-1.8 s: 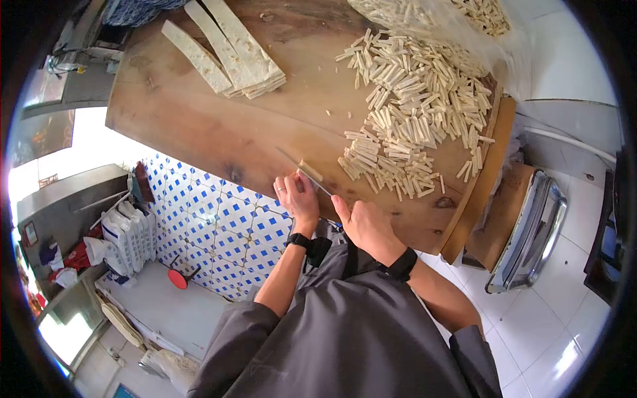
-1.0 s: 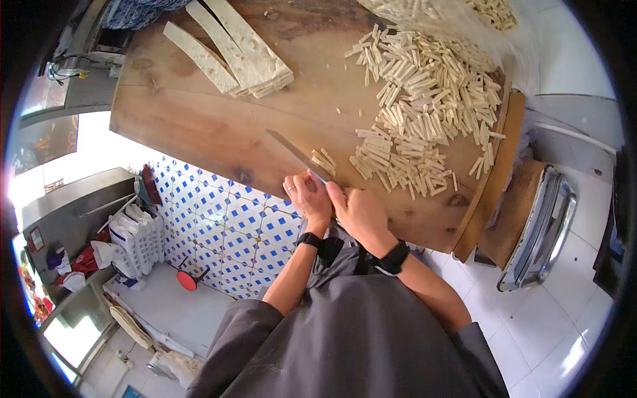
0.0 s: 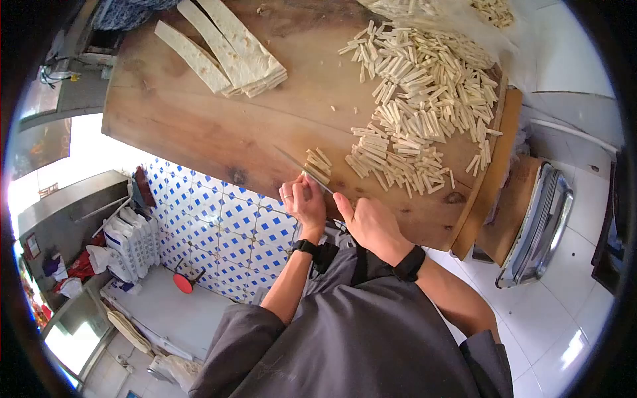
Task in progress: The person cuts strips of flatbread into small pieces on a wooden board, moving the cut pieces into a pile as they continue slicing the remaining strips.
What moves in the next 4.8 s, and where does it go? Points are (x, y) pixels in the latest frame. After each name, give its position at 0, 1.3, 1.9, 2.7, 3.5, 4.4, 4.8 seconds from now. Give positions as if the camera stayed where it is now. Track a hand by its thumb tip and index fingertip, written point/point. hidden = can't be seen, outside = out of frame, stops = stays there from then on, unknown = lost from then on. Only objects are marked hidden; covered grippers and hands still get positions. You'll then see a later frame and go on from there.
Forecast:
kitchen knife: (310, 174) (317, 187) (322, 193) (285, 164) (331, 190) (329, 186) (305, 167)
left hand: (309, 177)/(307, 186) (315, 184)/(306, 187) (316, 185)/(307, 186) (311, 191)/(306, 195) (327, 185)/(317, 182) (324, 187)/(318, 190) (324, 190)/(319, 194)
right hand: (336, 196)/(362, 221) (344, 214)/(364, 231) (347, 221)/(370, 242) (302, 187)/(330, 205) (355, 220)/(372, 238) (356, 214)/(376, 241) (322, 192)/(348, 214)

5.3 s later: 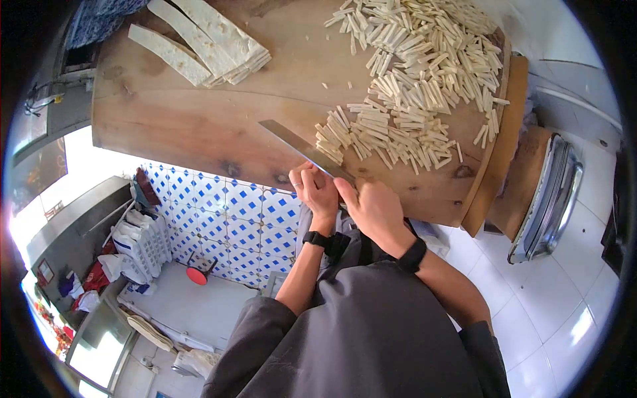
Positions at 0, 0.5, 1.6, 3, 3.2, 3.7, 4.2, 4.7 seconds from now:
kitchen knife: (310, 152) (330, 179) (291, 145) (321, 176) (310, 165) (287, 148) (321, 175) (319, 180)
right hand: (337, 182)/(360, 200) (357, 207)/(378, 224) (313, 165)/(343, 185) (346, 202)/(372, 223) (333, 187)/(364, 214) (316, 172)/(344, 191) (357, 206)/(374, 221) (352, 207)/(378, 226)

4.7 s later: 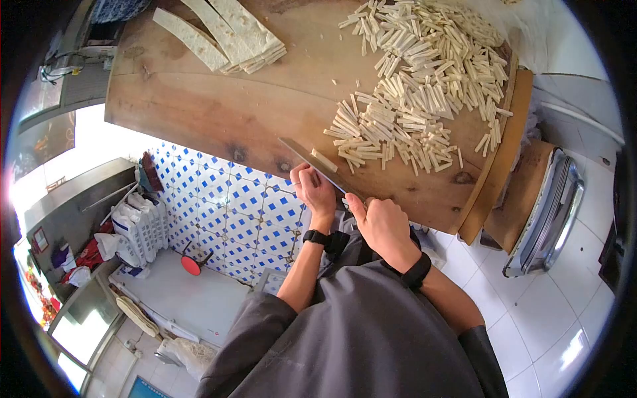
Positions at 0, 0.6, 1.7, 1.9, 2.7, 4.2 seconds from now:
kitchen knife: (320, 168) (300, 152) (325, 177) (324, 177) (315, 171) (344, 171)
right hand: (349, 196)/(374, 220) (318, 175)/(348, 198) (351, 204)/(372, 222) (354, 205)/(374, 221) (345, 196)/(369, 217) (371, 194)/(384, 203)

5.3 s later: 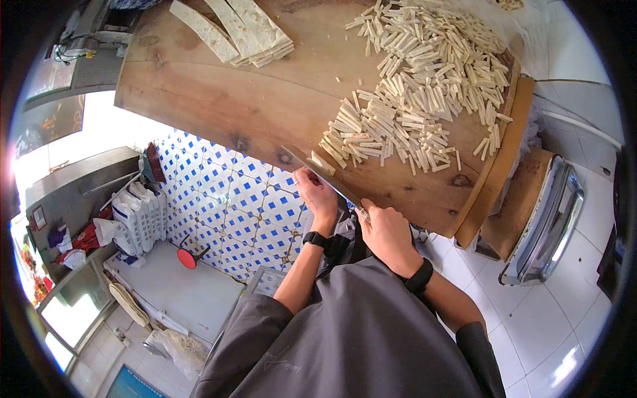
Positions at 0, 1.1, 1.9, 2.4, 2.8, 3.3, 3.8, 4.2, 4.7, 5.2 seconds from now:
kitchen knife: (325, 181) (312, 166) (357, 137) (348, 147) (333, 149) (332, 145) (331, 149) (323, 91) (328, 106) (301, 144)
stacked flatbread strip: (317, 167) hidden (328, 146) (321, 148) (296, 142) (302, 143) (303, 147) (305, 144) (297, 145) (302, 143)
thin flatbread sliver: hidden hidden hidden (334, 150) (334, 150) (334, 150) (324, 119) (316, 94) stops
left hand: (319, 171)/(314, 171) (322, 171)/(316, 174) (321, 143)/(314, 142) (312, 150)/(305, 144) (292, 143)/(285, 138) (300, 150)/(290, 146) (301, 152)/(293, 150) (300, 147)/(293, 148) (289, 148)/(285, 148) (293, 147)/(290, 151)
right hand: (361, 216)/(370, 214) (352, 195)/(356, 200) (377, 176)/(389, 192) (370, 189)/(382, 206) (355, 191)/(369, 205) (334, 186)/(345, 203) (328, 188)/(335, 199) (324, 134)/(332, 140) (328, 147)/(338, 163) (308, 183)/(321, 201)

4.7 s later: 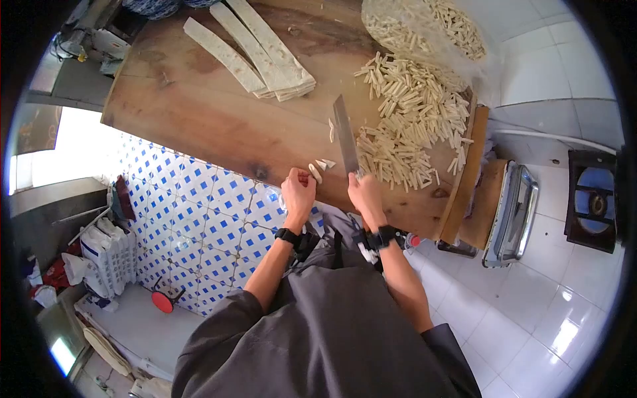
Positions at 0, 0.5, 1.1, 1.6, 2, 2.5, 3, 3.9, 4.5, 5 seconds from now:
kitchen knife: (346, 139) (327, 171) (323, 179) (312, 161) (338, 167) (359, 168) (342, 179) (334, 189) (329, 183) (333, 186)
stacked flatbread strip: (315, 173) (320, 171) (318, 172) (315, 172) (317, 172) (326, 163) (299, 155) stops
left hand: (310, 176)/(305, 176) (316, 174)/(311, 178) (317, 173)/(315, 175) (314, 176)/(311, 177) (314, 173)/(310, 175) (334, 183)/(337, 174) (311, 177)/(312, 172) (321, 186)/(314, 180) stops
right hand: (348, 173)/(354, 187) (336, 203)/(345, 218) (331, 209)/(339, 213) (325, 190)/(329, 191) (349, 200)/(360, 213) (370, 202)/(377, 218) (354, 212)/(362, 224) (348, 219)/(355, 226) stops

